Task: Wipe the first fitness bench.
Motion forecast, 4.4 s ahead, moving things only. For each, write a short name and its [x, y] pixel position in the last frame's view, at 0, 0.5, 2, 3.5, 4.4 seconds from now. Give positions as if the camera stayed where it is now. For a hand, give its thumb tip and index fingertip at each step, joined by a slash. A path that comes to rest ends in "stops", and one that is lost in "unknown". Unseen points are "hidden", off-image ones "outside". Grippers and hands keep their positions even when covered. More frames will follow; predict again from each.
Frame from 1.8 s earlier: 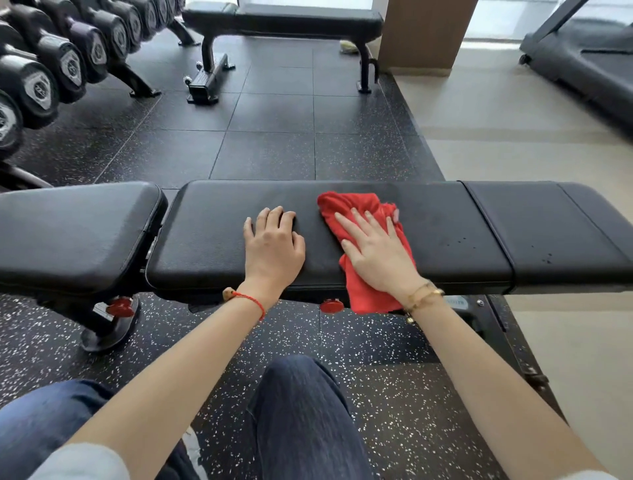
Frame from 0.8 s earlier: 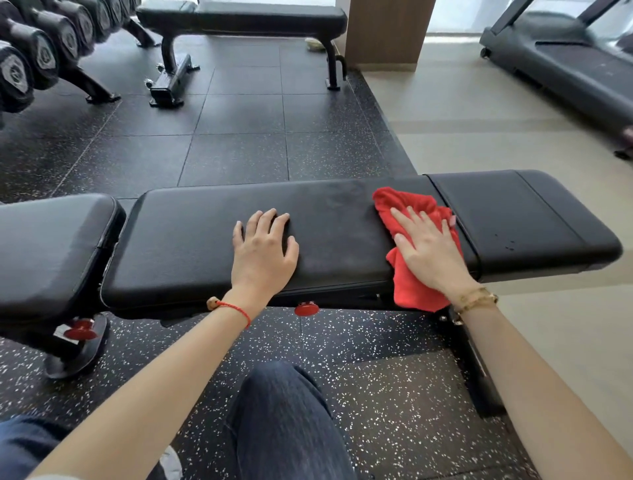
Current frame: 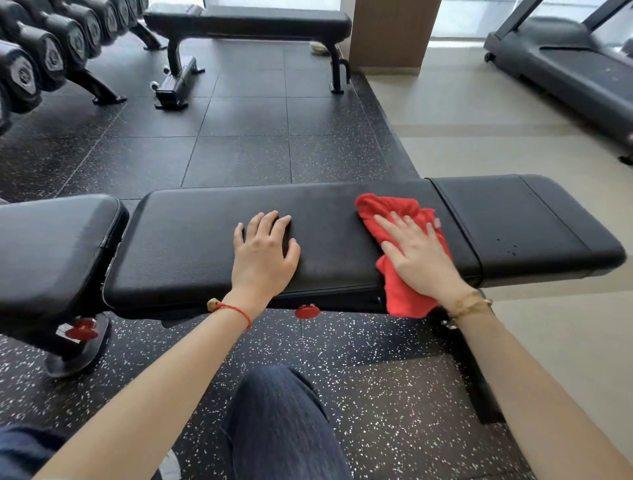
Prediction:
red cleaning cloth: [405, 250] [445, 249] [380, 250] [464, 217] [514, 239]
left hand: [291, 240]/[285, 217] [291, 240]/[285, 217] [290, 240]/[284, 217] [413, 230]/[401, 212] [413, 230]/[402, 209]
right hand: [386, 244]/[379, 215] [424, 236]/[422, 211] [360, 237]/[356, 211] [447, 212]/[436, 191] [495, 231]/[481, 207]

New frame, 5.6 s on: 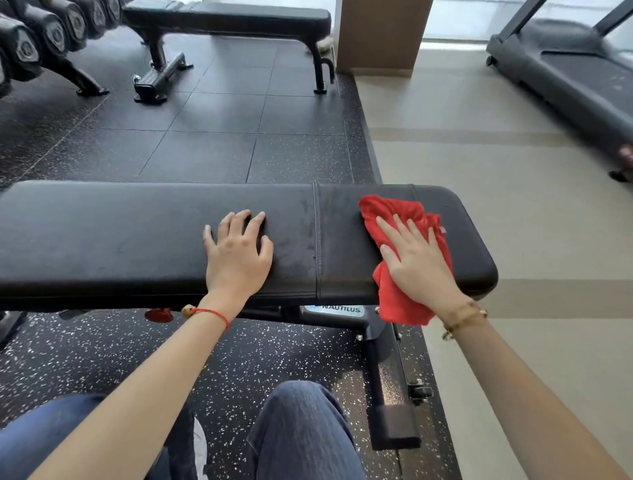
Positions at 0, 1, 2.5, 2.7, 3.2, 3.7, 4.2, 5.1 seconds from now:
red cleaning cloth: [408, 255] [421, 214] [332, 248] [365, 254] [349, 252] [374, 229] [446, 240] [433, 209]
left hand: [262, 236]/[258, 213] [263, 237]/[259, 215] [262, 235]/[258, 213] [261, 236]/[258, 213] [262, 236]/[259, 213] [265, 236]/[264, 214] [314, 237]/[310, 216] [314, 238]/[310, 219]
right hand: [384, 245]/[380, 216] [399, 201]/[399, 181] [305, 241]/[293, 216] [340, 243]/[332, 216] [324, 241]/[314, 216] [349, 217]/[344, 196] [427, 221]/[425, 199] [413, 196]/[411, 177]

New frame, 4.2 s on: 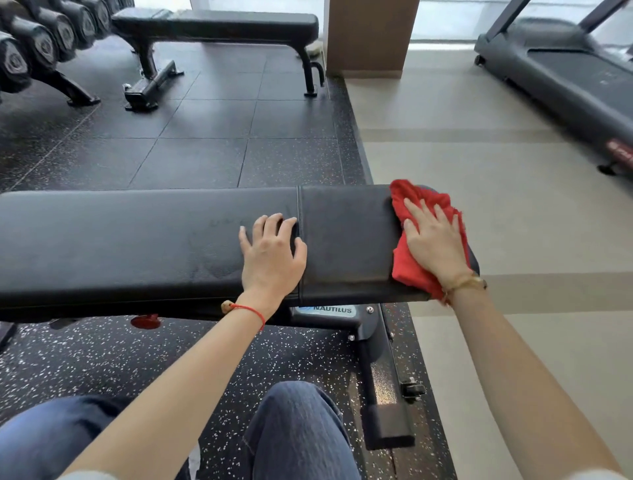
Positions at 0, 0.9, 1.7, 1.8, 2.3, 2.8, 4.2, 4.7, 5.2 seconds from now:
red cleaning cloth: [428, 239] [416, 208] [295, 220] [285, 236] [276, 217] [296, 227] [314, 242] [351, 261] [374, 255]
left hand: [297, 239]/[292, 219] [296, 241]/[292, 221] [192, 242]/[191, 221] [186, 244]/[184, 224] [183, 245]/[183, 225] [183, 246]/[183, 225] [184, 243]/[184, 225] [235, 238]/[234, 217] [237, 241]/[234, 220]
right hand: [408, 220]/[407, 198] [395, 195]/[393, 177] [264, 214]/[257, 191] [252, 232]/[241, 207] [241, 210]/[236, 188] [269, 219]/[264, 195] [285, 227]/[282, 201] [327, 248]/[323, 218] [350, 241]/[346, 212]

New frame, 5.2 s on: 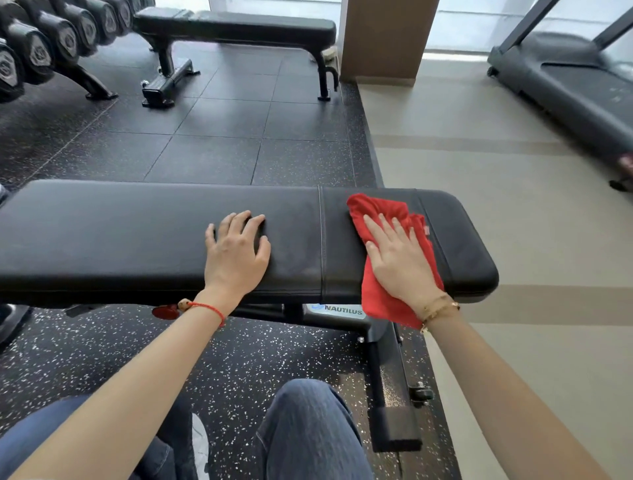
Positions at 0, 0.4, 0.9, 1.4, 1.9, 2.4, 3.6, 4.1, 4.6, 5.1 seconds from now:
red cleaning cloth: [396, 257] [445, 231] [423, 224] [347, 250] [276, 234] [290, 213] [316, 251] [275, 248] [273, 218] [262, 234]
left hand: [262, 237]/[259, 216] [263, 238]/[259, 217] [263, 239]/[260, 218] [256, 235]/[252, 215] [194, 232]/[191, 213] [194, 231]/[193, 213] [194, 232]/[191, 213] [194, 232]/[190, 212] [194, 232]/[190, 213] [195, 232]/[198, 218]
right hand: [372, 242]/[369, 214] [425, 215]/[426, 195] [395, 207]/[395, 187] [321, 238]/[311, 212] [240, 229]/[230, 205] [257, 204]/[253, 183] [291, 238]/[288, 209] [243, 240]/[233, 213] [240, 209]/[239, 184] [266, 222]/[293, 199]

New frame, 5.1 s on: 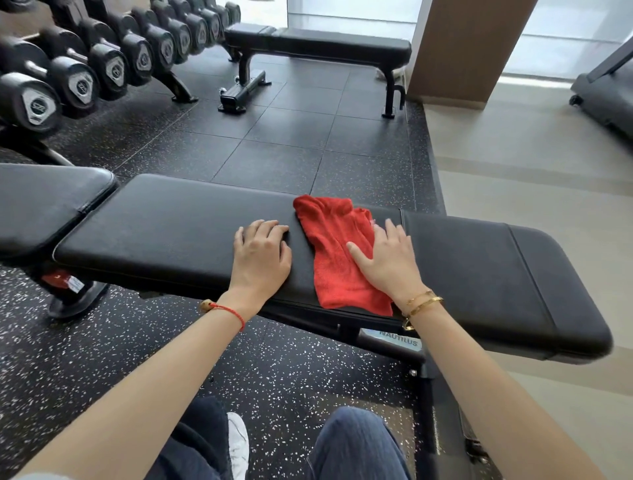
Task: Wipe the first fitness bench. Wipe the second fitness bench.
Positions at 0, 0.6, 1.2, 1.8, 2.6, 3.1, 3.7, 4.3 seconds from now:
red cleaning cloth: [343, 253] [342, 252] [355, 180] hidden hidden hidden outside outside
left hand: [282, 243]/[284, 229] [280, 242]/[286, 230] [260, 152]/[272, 140] unknown
right hand: [351, 242]/[378, 221] [347, 232]/[357, 231] [363, 152]/[360, 150] unknown

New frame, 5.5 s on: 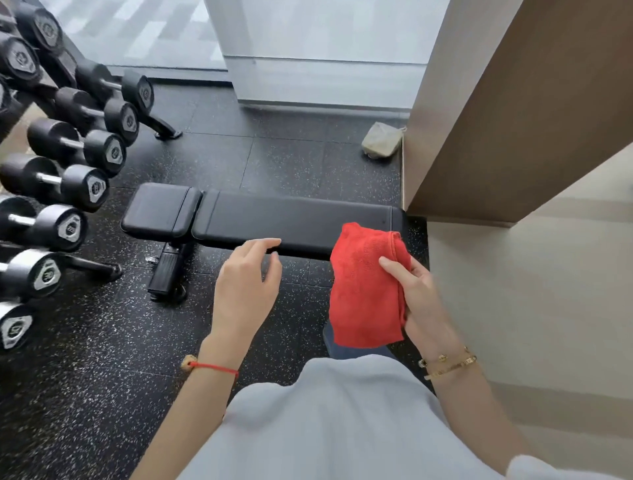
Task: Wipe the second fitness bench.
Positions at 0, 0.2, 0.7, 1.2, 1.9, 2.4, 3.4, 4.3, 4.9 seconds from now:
red cleaning cloth: [368, 285] [373, 235] [364, 199] [355, 229] [356, 235] [351, 232] [378, 225] [370, 231] [384, 224]
left hand: [272, 257]/[277, 242] [289, 208]/[291, 195] [313, 194]/[316, 186] [324, 228]/[326, 221] stops
right hand: [378, 260]/[376, 249] [380, 214]/[379, 206] [367, 186]/[367, 180] [359, 221]/[359, 218] [339, 234]/[343, 217] [337, 229]/[336, 216] [364, 217]/[366, 205] [356, 225]/[357, 213] [371, 215]/[374, 204]

